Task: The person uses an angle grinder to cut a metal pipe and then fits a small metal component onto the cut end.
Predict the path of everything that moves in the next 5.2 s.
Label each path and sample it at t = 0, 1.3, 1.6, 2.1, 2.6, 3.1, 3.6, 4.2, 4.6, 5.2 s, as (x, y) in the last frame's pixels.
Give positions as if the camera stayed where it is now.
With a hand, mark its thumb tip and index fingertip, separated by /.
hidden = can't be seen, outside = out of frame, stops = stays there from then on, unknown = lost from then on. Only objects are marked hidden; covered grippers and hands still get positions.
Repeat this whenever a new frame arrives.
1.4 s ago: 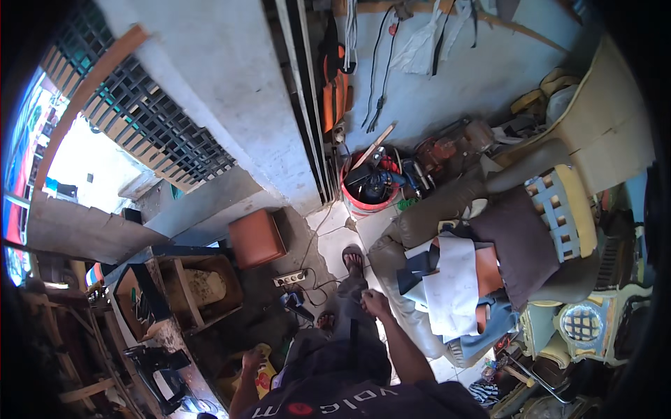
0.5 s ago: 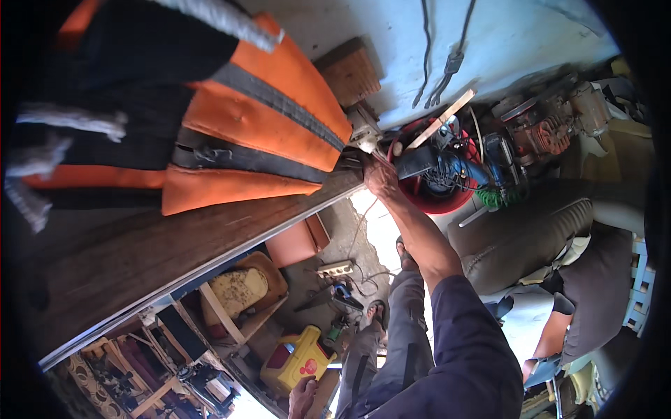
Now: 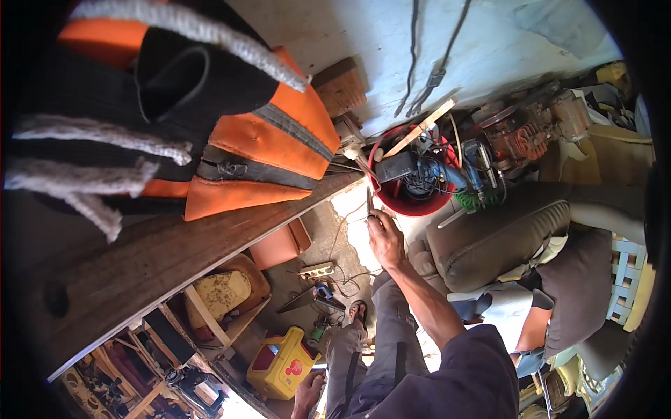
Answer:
metal pipe: (370, 204) (288, 380) outside outside outside outside (371, 383) (383, 359) (381, 364) (376, 362)
long knife with dark handle: hidden hidden hidden hidden hidden hidden hidden (336, 331) (312, 332) hidden
left hand: (319, 377)/(322, 373) (275, 378)/(287, 363) (236, 415)/(247, 411) outside outside outside (346, 375)/(356, 371) (358, 354)/(368, 349) (356, 356)/(362, 355) (349, 353)/(354, 355)
right hand: (369, 226)/(369, 219) (302, 350)/(293, 329) (379, 314)/(382, 310) (369, 330)/(371, 322) (374, 339)/(376, 333) (317, 339)/(320, 334) (339, 340)/(340, 335) (339, 324)/(334, 324) (325, 323)/(320, 321) (306, 298)/(300, 294)

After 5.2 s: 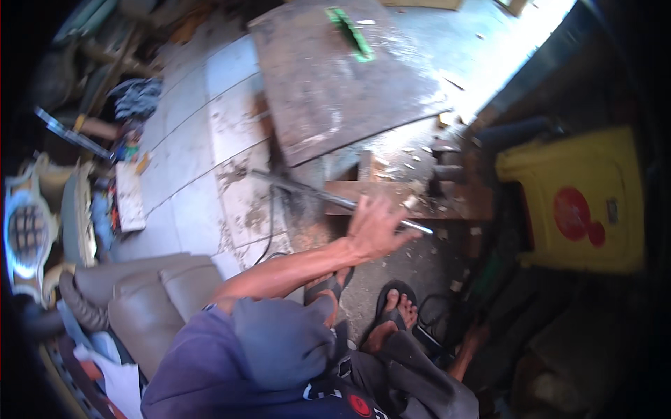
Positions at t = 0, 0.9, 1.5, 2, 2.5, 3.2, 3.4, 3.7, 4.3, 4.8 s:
metal pipe: (341, 201) (358, 219) (368, 233) (390, 222) stops
green angle grinder: (485, 279) (485, 279) (485, 279) (486, 264) (490, 306) (486, 307) (487, 312) (490, 316) (448, 317) (443, 312)
vise on wooden base: (425, 196) (422, 199) (395, 206) stops
left hand: (419, 237)/(408, 208) (420, 243)/(405, 225) (426, 260)/(411, 245) (432, 260)/(440, 244) (445, 336)/(448, 297) (421, 338)/(421, 321) (418, 335)/(419, 320) (422, 341)/(430, 321) (422, 242)/(435, 233) (421, 242)/(435, 233)
right hand: (478, 314)/(485, 313) (466, 251)/(476, 241) (422, 284)/(424, 272) (473, 264)/(486, 259) (472, 303)/(493, 289) (486, 314)/(483, 288) (487, 318)/(485, 292) (489, 320)/(488, 299) (435, 320)/(444, 303) (432, 316)/(435, 301)

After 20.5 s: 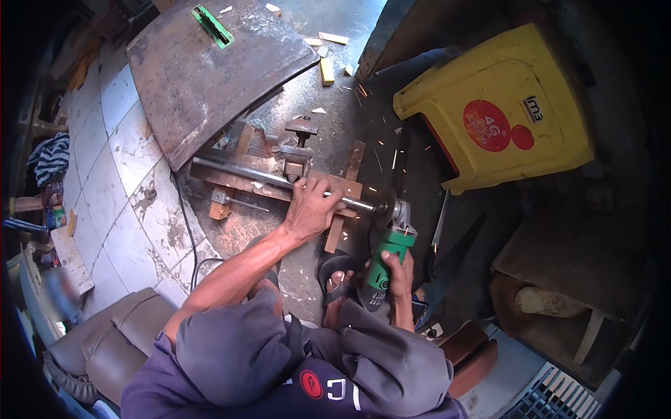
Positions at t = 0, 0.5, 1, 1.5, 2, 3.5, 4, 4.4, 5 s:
metal pipe: (285, 184) (288, 188) (287, 188) (285, 185) (285, 186) (282, 185) (280, 185) (279, 186) (323, 183)
green angle grinder: (392, 250) (394, 259) (391, 258) (388, 257) (387, 257) (406, 261) (377, 258) (374, 257) (425, 266)
left hand: (339, 207)/(340, 195) (338, 207)/(342, 194) (340, 206)/(346, 194) (341, 205)/(347, 194) (341, 205)/(347, 194) (330, 204)/(338, 191) (324, 201)/(333, 188) (326, 202)/(335, 189) (369, 190)/(379, 173)
right hand: (384, 253)/(383, 244) (389, 261)/(383, 253) (386, 261)/(381, 254) (382, 260)/(379, 253) (381, 260)/(378, 253) (403, 260)/(398, 249) (370, 261)/(374, 247) (368, 259)/(371, 245) (422, 267)/(416, 256)

